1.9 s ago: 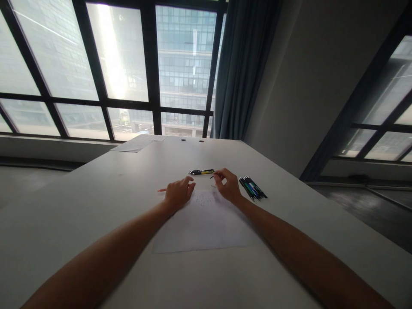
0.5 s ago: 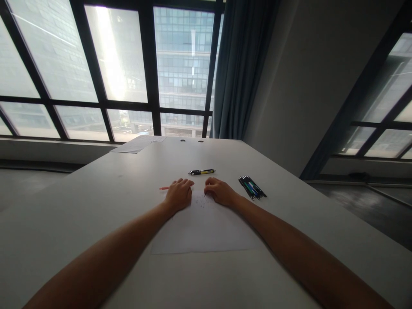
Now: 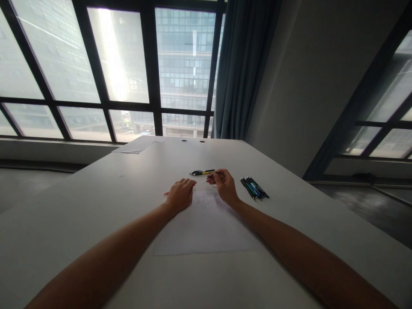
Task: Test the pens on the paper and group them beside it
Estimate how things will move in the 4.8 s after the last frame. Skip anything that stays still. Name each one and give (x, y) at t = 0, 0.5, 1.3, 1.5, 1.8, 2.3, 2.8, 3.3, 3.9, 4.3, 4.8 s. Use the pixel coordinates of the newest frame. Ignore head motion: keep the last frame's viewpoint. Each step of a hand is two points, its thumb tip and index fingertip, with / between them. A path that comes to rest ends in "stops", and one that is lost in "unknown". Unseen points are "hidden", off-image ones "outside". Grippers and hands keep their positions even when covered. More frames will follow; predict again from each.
left hand: (193, 187)/(196, 184) (194, 184)/(196, 181) (199, 184)/(199, 183) (197, 184)/(197, 183) (197, 186)/(196, 186) (198, 186)/(196, 187) (200, 190)/(200, 190) (201, 191)/(200, 190) (197, 188)/(199, 186) stops
right hand: (214, 172)/(215, 174) (214, 172)/(216, 173) (215, 185)/(215, 187) (215, 185)/(214, 187) (209, 183)/(207, 185) (209, 184)/(207, 186) (204, 189)/(203, 189) (218, 184)/(214, 181) (206, 186)/(204, 185) stops

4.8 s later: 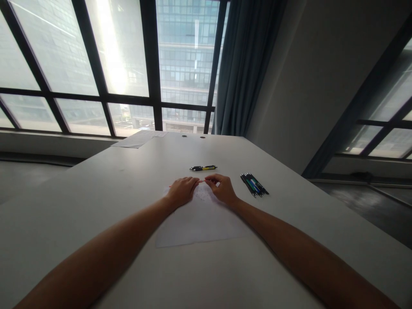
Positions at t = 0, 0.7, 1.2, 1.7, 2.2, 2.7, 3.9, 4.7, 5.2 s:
pink pen: (187, 184) (188, 184) (189, 185) (190, 184) (190, 184) (190, 185) (208, 181) (217, 184) (218, 186)
left hand: (198, 183)/(200, 182) (198, 185)/(200, 183) (198, 186)/(201, 184) (200, 186)/(201, 185) (200, 186)/(201, 185) (200, 187)/(201, 186) (202, 186)/(198, 183) (195, 182)/(193, 187) (196, 183)/(193, 188)
right hand: (206, 180)/(205, 180) (205, 181)/(204, 181) (205, 183)/(203, 183) (204, 185)/(204, 183) (204, 186)/(204, 184) (205, 185)/(205, 186) (211, 186)/(198, 180) (201, 195)/(210, 194) (203, 188)/(213, 193)

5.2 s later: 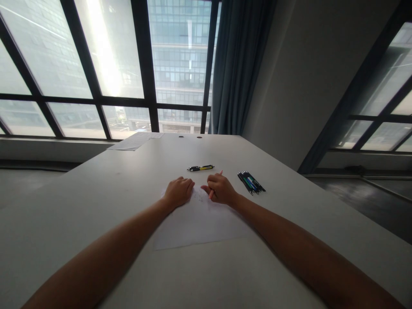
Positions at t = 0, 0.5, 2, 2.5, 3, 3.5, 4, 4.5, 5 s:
pink pen: (215, 185) (216, 177) (207, 185) (205, 184) (257, 168) (260, 181) stops
yellow and black pen: (202, 169) (202, 169) (202, 169) (202, 169) (202, 169) (202, 169) (202, 169) (202, 171) (193, 179)
left hand: (193, 183)/(191, 188) (193, 184)/(191, 189) (204, 198)/(209, 188) (203, 196)/(208, 191) (200, 191)/(196, 194) (198, 191)/(199, 192) (197, 195)/(199, 194) (197, 194)/(200, 194) (197, 180)/(197, 174)
right hand: (201, 188)/(210, 192) (203, 176)/(209, 178) (209, 178)/(207, 171) (208, 176)/(203, 172) (249, 166)/(251, 165) (250, 175)/(253, 176) (216, 170)/(213, 166) (214, 173)/(212, 173) (204, 184)/(202, 182)

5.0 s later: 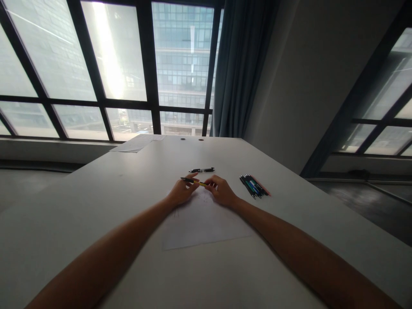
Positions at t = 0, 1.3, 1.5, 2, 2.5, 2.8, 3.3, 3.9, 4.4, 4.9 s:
yellow and black pen: (196, 182) (196, 185) (196, 185) (194, 188) stops
left hand: (199, 183)/(199, 177) (197, 187)/(197, 185) (197, 186)/(197, 185) (198, 190)/(200, 187) (196, 189)/(198, 187) (196, 188)/(197, 187) (195, 188)/(197, 187) (200, 192)/(197, 189) stops

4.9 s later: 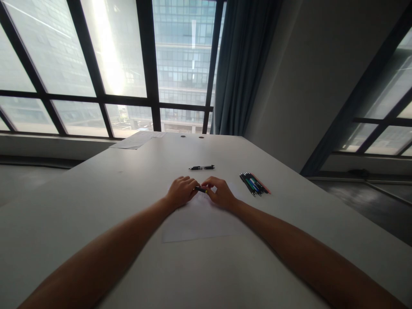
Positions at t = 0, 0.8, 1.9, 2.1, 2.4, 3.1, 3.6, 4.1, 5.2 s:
yellow and black pen: (192, 186) (192, 185) (193, 187) (194, 186) (193, 186) (189, 183) (184, 182) stops
right hand: (203, 187)/(202, 188) (204, 185)/(204, 186) (220, 179)/(218, 179) (220, 178)/(219, 178) (220, 178)/(219, 178) (212, 177)/(211, 178) (205, 183)/(205, 184) (209, 182)/(206, 181) (206, 184)/(202, 185)

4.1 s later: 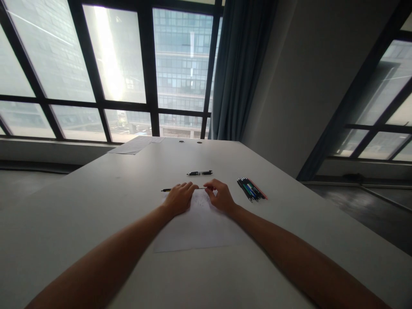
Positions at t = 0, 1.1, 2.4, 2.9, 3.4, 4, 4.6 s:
thin pen refill: (202, 188) (199, 194) (199, 192) (198, 188) (200, 190) (202, 185) (210, 187)
left hand: (191, 194)/(198, 190) (197, 194)/(197, 192) (197, 195)/(195, 192) (194, 191)/(196, 189) (198, 192)/(198, 189) (192, 186)/(191, 187) (188, 187)/(191, 183)
right hand: (207, 189)/(204, 188) (204, 191)/(200, 192) (214, 187)/(214, 189) (207, 190)/(205, 186) (204, 189)/(203, 192) (213, 184)/(212, 187) (215, 188)/(215, 189)

